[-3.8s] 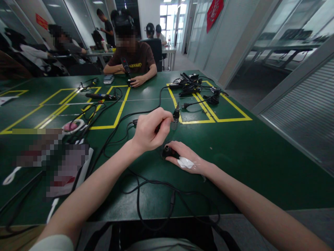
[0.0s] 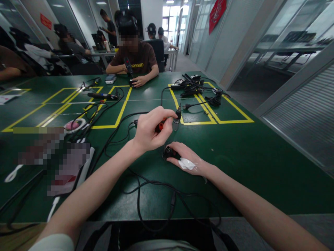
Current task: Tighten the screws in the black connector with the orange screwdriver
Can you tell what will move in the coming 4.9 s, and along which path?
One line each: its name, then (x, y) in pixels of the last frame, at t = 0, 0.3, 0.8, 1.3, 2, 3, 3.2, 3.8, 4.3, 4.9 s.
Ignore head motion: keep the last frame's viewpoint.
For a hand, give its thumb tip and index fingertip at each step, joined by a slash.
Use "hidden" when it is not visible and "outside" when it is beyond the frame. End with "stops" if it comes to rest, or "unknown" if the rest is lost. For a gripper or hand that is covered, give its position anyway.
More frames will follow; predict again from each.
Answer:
left hand: (170, 120)/(176, 122) (170, 119)/(178, 120) (167, 119)/(183, 110) (170, 118)/(176, 121) (170, 121)/(171, 125) (172, 120)/(174, 126) (173, 121)/(180, 116) (169, 123)/(183, 116) (170, 122)/(173, 127) (172, 122)/(179, 121)

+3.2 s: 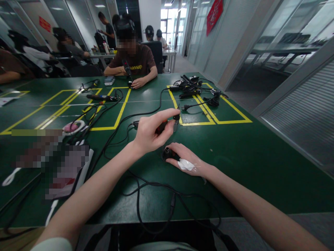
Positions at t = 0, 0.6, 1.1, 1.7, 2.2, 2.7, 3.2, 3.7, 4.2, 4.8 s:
left hand: (172, 122)/(179, 117) (168, 125)/(181, 117) (169, 123)/(172, 128) (170, 123)/(178, 122) (171, 123)/(176, 120) (169, 125)/(176, 124) (169, 125)/(178, 121) (169, 125)/(178, 122) (171, 125)/(180, 120) (171, 123)/(178, 123)

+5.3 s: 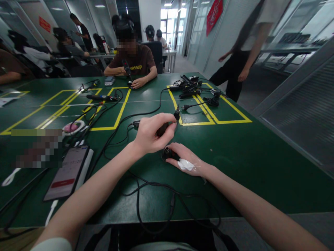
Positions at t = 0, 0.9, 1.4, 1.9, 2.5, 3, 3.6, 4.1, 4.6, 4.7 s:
left hand: (173, 125)/(175, 126) (170, 126)/(178, 124) (169, 124)/(176, 127) (172, 125)/(177, 122) (168, 126)/(179, 121) (171, 125)/(178, 124) (173, 126)/(176, 125) (169, 124)/(180, 121) (173, 124)/(182, 116) (174, 125)/(180, 120)

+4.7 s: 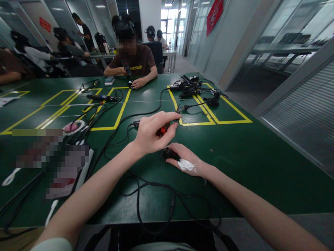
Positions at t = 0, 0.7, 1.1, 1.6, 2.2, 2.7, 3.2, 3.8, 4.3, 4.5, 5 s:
left hand: (174, 125)/(181, 120) (170, 124)/(180, 120) (172, 124)/(179, 123) (175, 125)/(177, 125) (171, 125)/(179, 124) (172, 126)/(177, 125) (170, 125)/(182, 121) (175, 125)/(180, 123) (170, 128)/(182, 121) (172, 128)/(180, 122) (173, 127)/(171, 130)

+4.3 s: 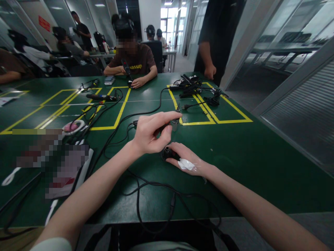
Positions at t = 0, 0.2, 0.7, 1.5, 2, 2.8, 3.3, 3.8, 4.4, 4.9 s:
left hand: (170, 127)/(182, 120) (171, 127)/(180, 121) (173, 126)/(171, 129) (173, 127)/(175, 126) (170, 126)/(173, 128) (174, 125)/(174, 128) (169, 127)/(183, 120) (177, 128)/(180, 123) (173, 126)/(181, 122) (173, 123)/(177, 126)

